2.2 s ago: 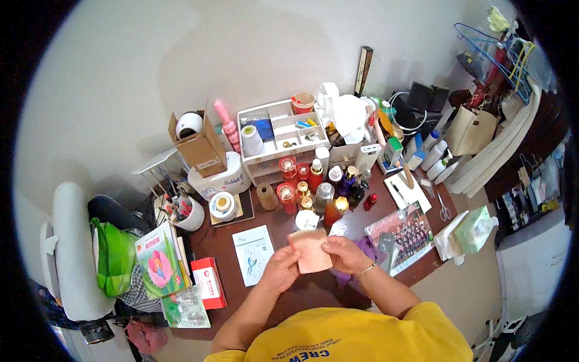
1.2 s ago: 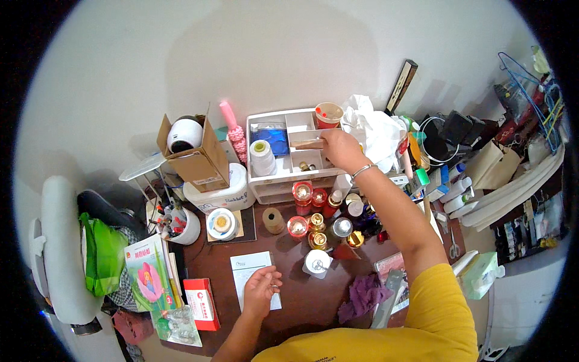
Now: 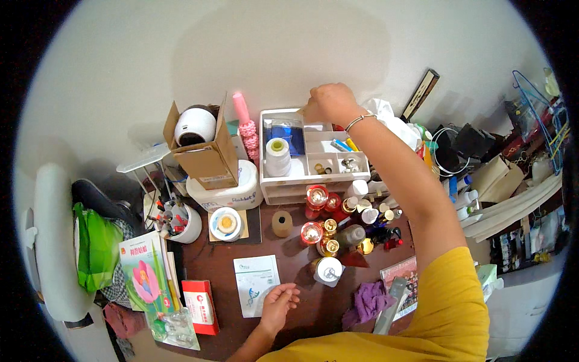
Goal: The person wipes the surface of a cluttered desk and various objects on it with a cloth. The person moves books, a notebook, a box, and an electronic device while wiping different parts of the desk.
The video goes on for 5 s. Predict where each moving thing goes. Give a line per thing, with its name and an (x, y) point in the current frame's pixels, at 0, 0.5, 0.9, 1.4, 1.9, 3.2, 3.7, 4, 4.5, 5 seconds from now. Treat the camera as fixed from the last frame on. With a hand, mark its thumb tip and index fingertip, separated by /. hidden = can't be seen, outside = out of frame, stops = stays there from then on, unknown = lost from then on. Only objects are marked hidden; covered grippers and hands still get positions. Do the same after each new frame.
long gray flat packets: (391, 305) (391, 305) (391, 305) (391, 305) (391, 305) (391, 305) (384, 294) (383, 309) (373, 314) (366, 318)
purple cloth: (367, 304) (367, 304) (367, 304) (367, 304) (367, 304) (333, 298) (339, 301) stops
left hand: (290, 290)/(294, 286) (288, 289)/(294, 285) (277, 253)/(279, 240) (308, 184)/(312, 167) (304, 179)/(311, 166) (300, 335)/(303, 327) (336, 337)/(340, 328) (337, 334)/(338, 323) (358, 328)/(359, 322) (353, 326)/(354, 318)
right hand: (313, 110)/(319, 103) (309, 105)/(316, 102) (313, 102)/(315, 99) (313, 102)/(315, 99) (410, 223)/(410, 215) (336, 299)/(344, 284) (376, 313)/(385, 312) (375, 317)/(374, 317) (374, 322)/(374, 325) (361, 328)/(360, 328)

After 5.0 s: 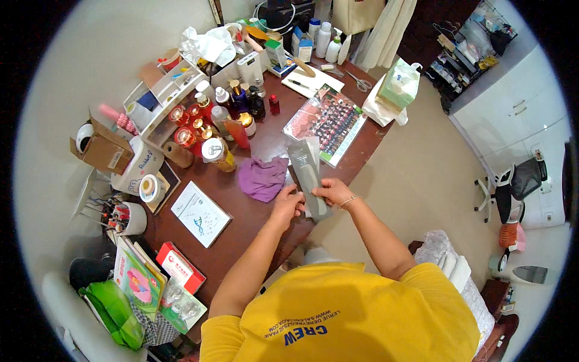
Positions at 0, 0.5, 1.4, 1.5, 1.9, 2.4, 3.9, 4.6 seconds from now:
long gray flat packets: (307, 178) (285, 195) (211, 67) (180, 38) (151, 58) (144, 56) stops
purple cloth: (262, 178) (262, 178) (262, 178) (262, 178) (262, 178) (262, 178) (277, 183) (255, 201)
left hand: (301, 194)/(300, 188) (284, 204)/(279, 193) (230, 192)/(219, 179) (215, 195)/(204, 185) (174, 169)/(164, 160) (174, 137)/(166, 128) (232, 203)/(222, 193) (223, 227)/(216, 221)
right hand: (312, 192)/(314, 193) (292, 208)/(288, 194) (214, 68)/(214, 64) (185, 37)/(187, 37) (149, 55)/(151, 53) (153, 51)/(157, 45) (288, 198)/(278, 187) (266, 224)/(253, 206)

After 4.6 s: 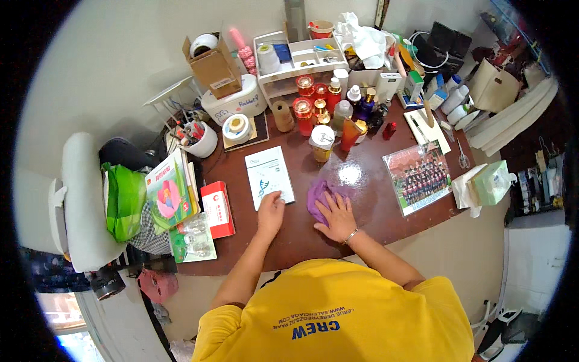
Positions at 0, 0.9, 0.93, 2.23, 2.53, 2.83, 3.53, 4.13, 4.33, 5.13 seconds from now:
white box with blue DNA design: (269, 177) (265, 189) (266, 184) (266, 24) (266, 20) (268, 21) (267, 20) (264, 19) (265, 24) (265, 24)
left hand: (282, 202)/(279, 193) (256, 211)/(258, 200) (256, 206)/(258, 194) (264, 185)/(263, 179) (266, 188)/(264, 183) (271, 187)/(270, 183) (274, 190)/(273, 186) (276, 190)/(275, 186) (277, 189)/(275, 185) (283, 210)/(283, 204)
right hand: (319, 223)/(320, 202) (284, 194)/(284, 186) (286, 188)/(286, 179) (280, 24)/(287, 24) (280, 21)/(289, 21) (283, 22)/(289, 24) (286, 29)/(293, 27) (288, 29)/(294, 27) (293, 25)/(297, 24) (330, 218)/(328, 198)

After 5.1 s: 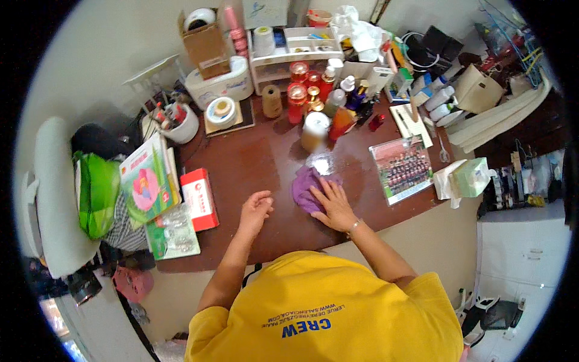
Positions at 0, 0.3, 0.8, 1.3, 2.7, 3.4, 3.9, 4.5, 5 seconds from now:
purple cloth: (311, 189) (280, 163) (268, 218) (278, 226) (281, 233) stops
red and white box: (199, 199) (199, 199) (199, 199) (200, 192) (260, 191) (284, 204) (282, 203) (366, 183) (425, 175)
left hand: (270, 200)/(269, 194) (260, 227)/(258, 221) (238, 229)/(232, 219) (211, 191)/(199, 182) (230, 162)/(236, 166) (247, 183)/(256, 189) (245, 183)/(254, 190) (261, 206)/(264, 203) (285, 245)/(284, 224)
right hand: (318, 208)/(316, 188) (278, 179)/(275, 158) (271, 238)/(263, 222) (276, 247)/(272, 229) (284, 205)/(288, 194) (318, 207)/(311, 205) (317, 206)/(309, 204) (385, 203)/(380, 203) (417, 191)/(426, 191)

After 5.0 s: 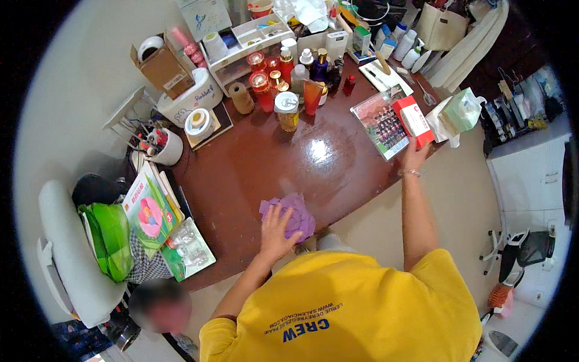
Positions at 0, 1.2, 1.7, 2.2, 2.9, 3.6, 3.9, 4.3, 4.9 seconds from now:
purple cloth: (289, 216) (235, 144) (250, 223) (232, 212) (293, 221) (272, 150) (259, 125) (255, 209) (256, 214)
left hand: (295, 230)/(288, 210) (258, 244)/(241, 232) (258, 248)/(235, 234) (250, 274)/(231, 260) (248, 256)/(234, 242) (255, 260)/(240, 244) (256, 259)/(239, 244) (254, 256)/(239, 242) (151, 241)/(145, 238)
right hand: (412, 139)/(421, 137) (233, 159)/(228, 142) (256, 228)/(240, 221) (239, 223)/(226, 218) (297, 226)/(293, 221) (268, 168)/(266, 148) (253, 141)/(251, 123) (260, 224)/(247, 209) (183, 207)/(189, 197)

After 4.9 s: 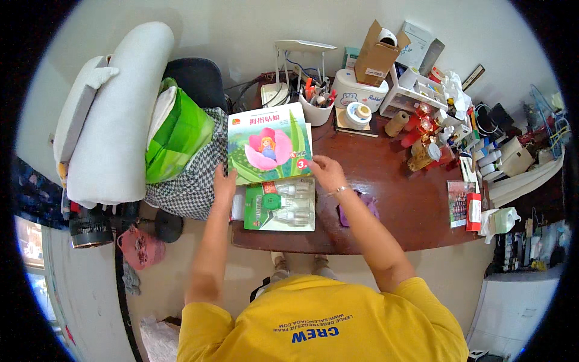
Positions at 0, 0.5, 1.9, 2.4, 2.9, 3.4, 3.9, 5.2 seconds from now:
purple cloth: (357, 209) (357, 209) (357, 209) (357, 209) (357, 209) (353, 207) (364, 203) (350, 226)
stack of children's books with pink flower cover: (269, 143) (262, 120) (397, 215) (404, 214) stops
green blister pack of small bottles: (280, 205) (280, 205) (277, 203) (256, 206) stops
cream notebook with dark stripe: (308, 140) (308, 140) (308, 140) (308, 140) (278, 144) (308, 173) (340, 204) (356, 169)
left hand: (233, 170)/(224, 163) (221, 129)/(225, 128) (293, 227)/(295, 230) (265, 232)/(269, 233) (237, 215)/(244, 216) (294, 193)/(294, 182) (321, 214)/(323, 204) (325, 171)/(336, 170)
right hand: (311, 165)/(315, 161) (314, 125)/(311, 129) (426, 220)/(428, 213) (334, 181)/(331, 176) (306, 139)/(308, 146) (346, 214)/(348, 202) (371, 215)/(372, 205) (365, 208)/(363, 199)

